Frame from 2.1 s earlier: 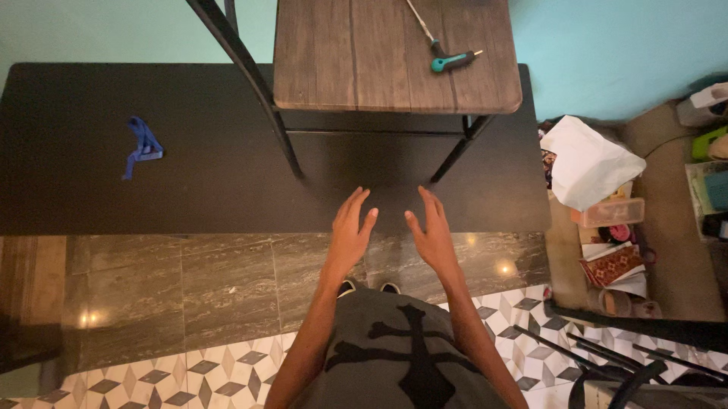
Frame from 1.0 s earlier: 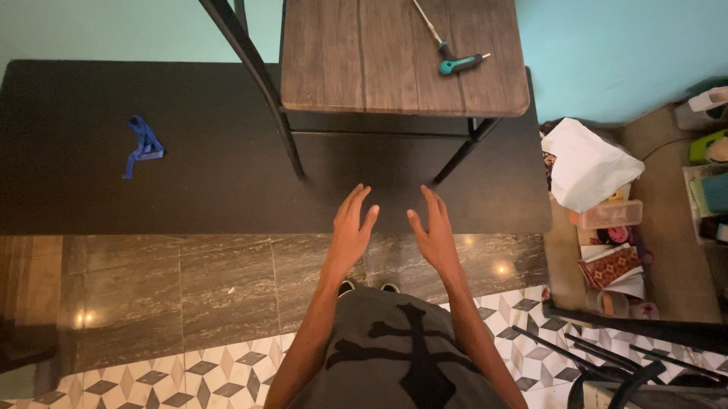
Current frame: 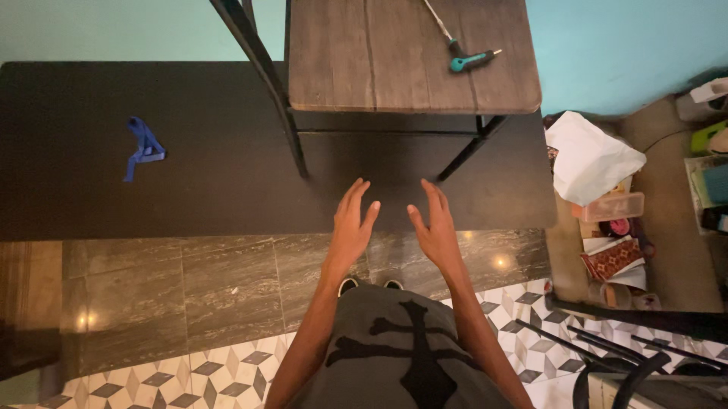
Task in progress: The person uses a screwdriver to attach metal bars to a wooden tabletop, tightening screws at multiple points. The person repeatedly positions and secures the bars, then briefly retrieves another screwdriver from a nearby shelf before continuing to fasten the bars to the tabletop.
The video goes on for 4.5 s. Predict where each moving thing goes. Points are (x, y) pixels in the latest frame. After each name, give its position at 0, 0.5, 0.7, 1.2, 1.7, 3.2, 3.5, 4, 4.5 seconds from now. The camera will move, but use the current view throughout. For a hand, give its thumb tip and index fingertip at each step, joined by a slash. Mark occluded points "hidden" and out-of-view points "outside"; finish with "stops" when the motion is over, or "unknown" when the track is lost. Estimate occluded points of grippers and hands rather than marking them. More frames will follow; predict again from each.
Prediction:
black metal chair with wooden seat: (395, 62) (395, 62) (395, 62) (395, 62) (395, 62) (412, 79) (411, 77) (411, 68) (415, 45)
teal and black T-handle screwdriver: (456, 50) (456, 50) (456, 50) (456, 50) (515, 97) (615, 129) (620, 119) (650, 108) (723, 55)
left hand: (376, 203)/(367, 182) (376, 202)/(368, 180) (377, 200)/(368, 178) (396, 180)/(386, 156) (413, 151)/(409, 128) (462, 201)/(487, 138) (446, 198)/(482, 139) (444, 198)/(468, 142) (413, 176)/(452, 115)
right hand: (412, 207)/(424, 182) (424, 200)/(432, 183) (459, 168)/(464, 157) (453, 111)/(481, 71) (466, 136)/(484, 115) (546, 139)/(548, 150) (557, 136)/(544, 138) (543, 144)/(536, 129) (525, 120)/(530, 100)

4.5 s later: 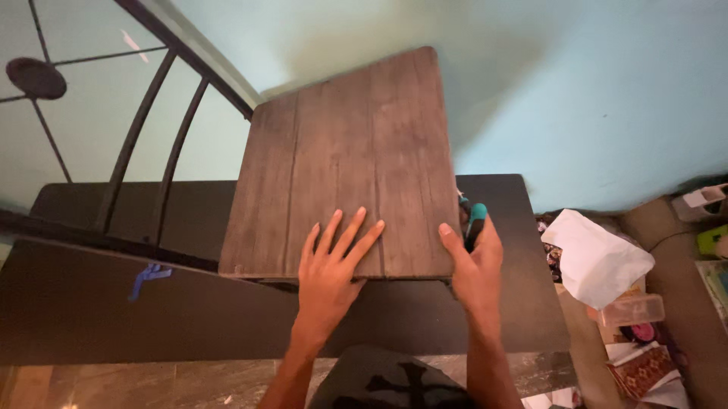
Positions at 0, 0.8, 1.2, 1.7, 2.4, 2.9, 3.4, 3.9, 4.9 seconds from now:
black metal chair with wooden seat: (336, 176) (338, 168) (336, 173) (321, 179) (285, 199) (293, 207) (295, 213) (293, 212) (306, 198)
teal and black T-handle screwdriver: (470, 208) (442, 217) (433, 210) (396, 209) (322, 221) (316, 229) (309, 235) (316, 227) (360, 296)
left hand: (361, 274)/(380, 224) (348, 261)/(358, 217) (337, 264)/(345, 222) (330, 274)/(313, 233) (312, 282)/(274, 250) (325, 281)/(296, 263) (334, 283)/(320, 279) (335, 283)/(324, 277) (305, 301)/(283, 279)
right hand: (444, 225)/(451, 207) (434, 232)/(427, 230) (422, 233)/(426, 239) (382, 238)/(394, 241) (317, 253)/(335, 241) (315, 258)/(331, 247) (314, 262)/(329, 253) (315, 251)/(329, 245) (344, 327)/(355, 309)

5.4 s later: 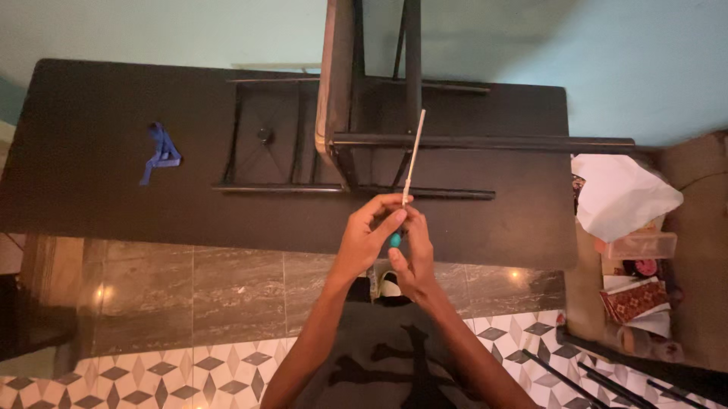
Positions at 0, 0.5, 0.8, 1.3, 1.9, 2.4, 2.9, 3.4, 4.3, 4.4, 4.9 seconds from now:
teal and black T-handle screwdriver: (402, 216) (464, 256) (501, 310) (443, 325) (432, 325) (440, 323) (439, 325) (440, 323) (443, 315) (447, 315) (457, 320)
left hand: (402, 213)/(409, 200) (454, 239)/(462, 223) (470, 249)/(483, 233) (448, 207)/(471, 207) (422, 196)/(439, 195) (427, 192)/(431, 194) (423, 193)/(425, 195) (424, 194)/(426, 196) (432, 187)/(430, 188) stops
right hand: (391, 249)/(397, 210) (462, 269)/(467, 257) (502, 325)/(501, 316) (444, 338)/(440, 331) (434, 338)/(426, 330) (444, 336)/(432, 328) (446, 338)/(433, 331) (444, 337)/(435, 331) (434, 320)/(462, 315) (438, 320)/(464, 316) (466, 332)/(486, 344)

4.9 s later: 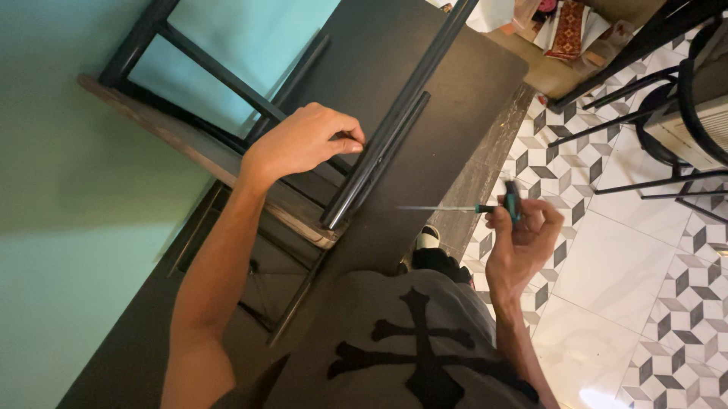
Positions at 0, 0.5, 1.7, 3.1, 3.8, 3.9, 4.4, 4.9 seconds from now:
teal and black T-handle screwdriver: (487, 209) (410, 195) (427, 183) (442, 163) (414, 89) (411, 66) (379, 84) (372, 90)
left hand: (358, 151)/(358, 149) (362, 147)/(363, 144) (364, 144)/(361, 141) (396, 146)/(377, 121) (384, 148)/(351, 138) (379, 153)/(347, 141) (371, 169)/(338, 157) (368, 178)/(350, 186)
right hand: (501, 210)/(523, 200) (412, 195)/(419, 174) (423, 186)/(429, 165) (441, 165)/(449, 144) (418, 73)/(420, 63) (409, 62)/(411, 57) (380, 68)/(380, 78) (373, 84)/(382, 87)

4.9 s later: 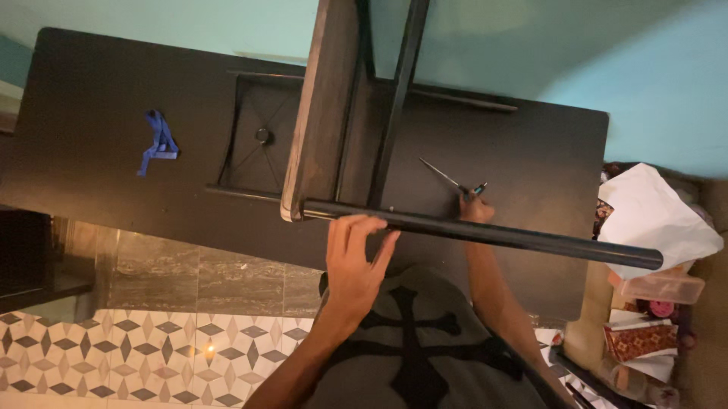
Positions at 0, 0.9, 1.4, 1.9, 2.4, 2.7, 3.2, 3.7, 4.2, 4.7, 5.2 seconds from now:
teal and black T-handle screwdriver: (464, 190) (458, 191) (460, 189) (460, 189) (460, 189) (463, 183) (487, 183) (522, 179) stops
small dark screw: (391, 210) (391, 235) (370, 250) (402, 254) hidden hidden hidden (531, 203) (540, 211) hidden hidden
left hand: (396, 234)/(383, 223) (383, 235)/(388, 236) (363, 264)/(366, 264) (398, 259)/(396, 257) (425, 248)/(423, 247) (440, 237)/(441, 236) (460, 233)/(457, 231) (448, 232)/(444, 230) (427, 233)/(428, 231) (398, 235)/(394, 230) (356, 225)/(342, 216)
right hand: (470, 189)/(471, 198) (467, 191)/(475, 195) (418, 218)/(418, 217) (408, 256)/(404, 250) (465, 223)/(474, 215) (468, 193)/(469, 185) (497, 195)/(497, 200) (528, 199)/(534, 201) (533, 223)/(551, 213) (451, 230)/(454, 224) (401, 224)/(414, 210)

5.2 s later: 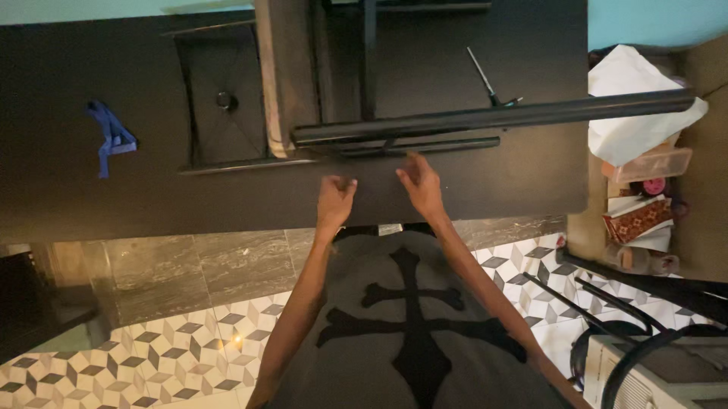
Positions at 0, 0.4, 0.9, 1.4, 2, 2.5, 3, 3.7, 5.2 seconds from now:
black metal chair with wooden seat: (298, 68) (308, 73) (287, 77) (273, 77) (280, 72) (301, 43) stops
left hand: (354, 183)/(338, 178) (349, 160)/(338, 165) (334, 171)/(320, 169) (328, 186)/(316, 188) (381, 167)/(371, 165) (417, 148)/(408, 149) (430, 124)/(417, 119) (444, 99)/(436, 96) (429, 124)/(427, 121)
right hand: (400, 172)/(409, 155) (385, 155)/(389, 161) (378, 172)/(381, 157) (373, 180)/(371, 158) (430, 166)/(434, 151) (477, 114)/(467, 108) (402, 21)/(395, 14) (385, 40)/(383, 43) (533, 62)/(532, 61)

